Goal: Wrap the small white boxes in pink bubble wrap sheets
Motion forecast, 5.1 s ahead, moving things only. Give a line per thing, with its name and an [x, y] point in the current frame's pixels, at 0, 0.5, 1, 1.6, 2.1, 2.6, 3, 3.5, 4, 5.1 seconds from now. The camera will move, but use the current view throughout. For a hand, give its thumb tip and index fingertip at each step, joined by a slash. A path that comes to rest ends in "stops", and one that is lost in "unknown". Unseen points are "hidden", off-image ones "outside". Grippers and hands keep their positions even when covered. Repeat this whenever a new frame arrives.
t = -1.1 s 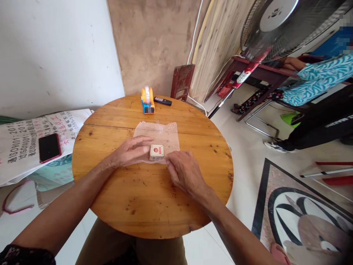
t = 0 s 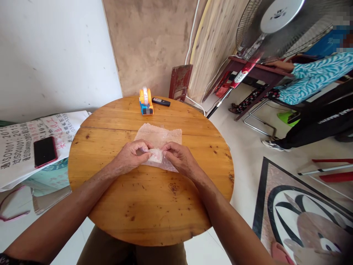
pink bubble wrap sheet: [158, 147] [159, 149] [159, 149] [153, 144] [152, 146] [152, 146] [150, 146] [149, 145] [153, 145] [161, 145]
left hand: [151, 154]/[146, 156] [152, 156]/[150, 153] [153, 155]/[152, 150] [153, 154]/[153, 149] [154, 155]/[153, 149] [155, 155]/[153, 148] [142, 153]/[142, 142] [138, 152]/[134, 144] [142, 156]/[134, 158] [155, 152]/[151, 155]
right hand: [164, 152]/[162, 154] [165, 153]/[165, 154] [171, 152]/[170, 150] [157, 165]/[159, 160] [160, 159]/[159, 160] [159, 164]/[155, 161] [159, 165]/[156, 162] [157, 164]/[149, 158] [154, 162]/[149, 160] [160, 171]/[155, 161]

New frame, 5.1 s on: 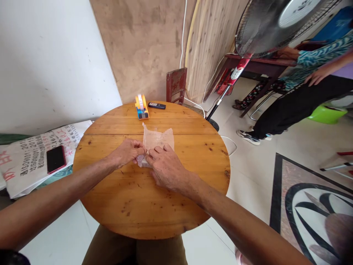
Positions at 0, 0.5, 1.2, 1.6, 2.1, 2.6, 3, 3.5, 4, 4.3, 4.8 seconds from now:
left hand: [148, 152]/[145, 155] [146, 160]/[151, 161] [147, 158]/[153, 159] [150, 159]/[154, 161] [149, 158]/[155, 154] [148, 156]/[152, 142] [152, 156]/[155, 145] [151, 158]/[157, 137] [152, 159]/[158, 135] stops
right hand: [153, 169]/[149, 160] [159, 168]/[149, 161] [166, 157]/[176, 145] [165, 154]/[168, 142] [154, 152]/[156, 141] [154, 162]/[149, 144] [158, 159]/[152, 141] [162, 128]/[162, 122] [155, 125]/[153, 117] [158, 125]/[155, 119] [159, 127]/[157, 128]

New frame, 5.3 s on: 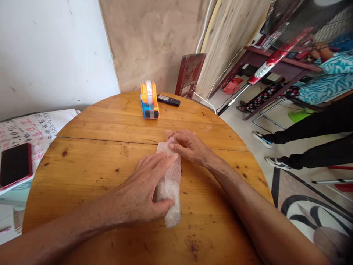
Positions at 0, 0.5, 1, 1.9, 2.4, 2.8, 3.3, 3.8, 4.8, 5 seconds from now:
small white box with red logo: [168, 193] [168, 193] hidden hidden hidden hidden hidden hidden [163, 209] [163, 208]
pink bubble wrap sheet: [169, 182] [168, 183] [167, 182] [168, 182] [168, 180] [168, 180] [166, 179] [164, 176] [164, 206] [163, 208]
left hand: [168, 196]/[179, 157] [167, 194]/[178, 172] [169, 197]/[176, 188] [170, 198]/[174, 191] [170, 198]/[175, 192] [169, 196]/[174, 191] [169, 197]/[174, 190] [168, 199]/[170, 201] [163, 203]/[155, 193] [163, 204]/[155, 181]
right hand: [170, 144]/[170, 146] [167, 148]/[170, 148] [167, 148]/[173, 143] [167, 149]/[170, 139] [168, 151]/[166, 141] [168, 148]/[170, 129] [166, 148]/[167, 127] [163, 147]/[162, 128] [183, 209]/[175, 172] [179, 223]/[173, 193]

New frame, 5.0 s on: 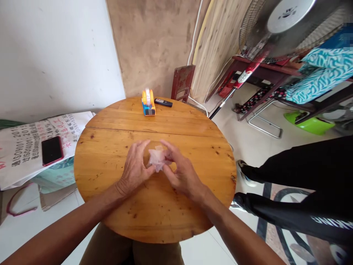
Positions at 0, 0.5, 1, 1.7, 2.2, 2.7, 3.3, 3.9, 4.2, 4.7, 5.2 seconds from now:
small white box with red logo: [157, 158] [159, 163] [160, 164] [158, 166] [158, 163] [159, 157] [161, 158] [159, 154] [158, 153] stops
pink bubble wrap sheet: [157, 158] [159, 163] [160, 164] [158, 167] [158, 164] [158, 152] [159, 153] [158, 154] [157, 153] stops
left hand: [158, 161]/[153, 148] [160, 163]/[157, 163] [159, 164]/[157, 163] [152, 166]/[157, 163] [153, 161]/[158, 158] [158, 152]/[159, 147] [159, 154]/[162, 148] [159, 148]/[160, 150] [158, 146]/[159, 150] stops
right hand: [166, 164]/[160, 141] [163, 183]/[153, 164] [185, 194]/[188, 154] [165, 174]/[158, 165] [165, 164]/[159, 158] [163, 148]/[163, 150] [164, 145]/[162, 142] [162, 148]/[157, 148] [162, 149]/[158, 149] [164, 152]/[159, 154] [162, 156]/[157, 155]

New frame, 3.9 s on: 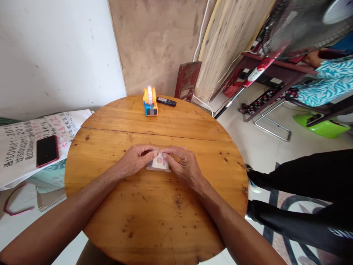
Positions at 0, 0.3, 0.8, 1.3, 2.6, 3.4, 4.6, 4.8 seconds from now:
left hand: [159, 153]/[161, 156] [159, 151]/[160, 155] [159, 150]/[159, 153] [158, 151]/[158, 154] [151, 146]/[150, 148] [150, 146]/[150, 147] [156, 153]/[154, 144] [157, 154]/[155, 146]
right hand: [164, 154]/[157, 154] [163, 156]/[159, 155] [166, 159]/[160, 161] [163, 164]/[158, 162] [177, 155]/[180, 160] [174, 160]/[171, 164] [161, 159]/[161, 161] [163, 153]/[164, 156]

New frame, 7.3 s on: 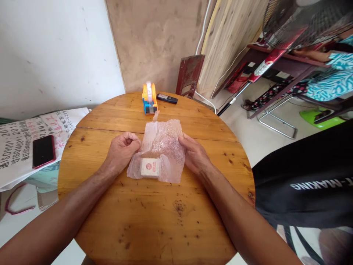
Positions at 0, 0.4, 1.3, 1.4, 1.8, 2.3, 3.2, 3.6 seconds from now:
small white box with red logo: [150, 167] [153, 166] [154, 161] [154, 161] [155, 161] [204, 146] [207, 144] [207, 144]
pink bubble wrap sheet: [158, 152] [159, 149] [153, 167] stops
left hand: [144, 143]/[140, 145] [136, 141]/[133, 140] [139, 149]/[146, 156] [141, 156]/[144, 160] [145, 164]/[152, 138] [151, 171]/[160, 150] [153, 175]/[153, 150] [152, 175]/[152, 150]
right hand: [177, 137]/[171, 135] [179, 135]/[176, 137] [176, 172]/[172, 185] [174, 173]/[174, 184] [159, 170]/[151, 151] [204, 149]/[205, 131] [180, 171]/[175, 152] [183, 155]/[180, 147]

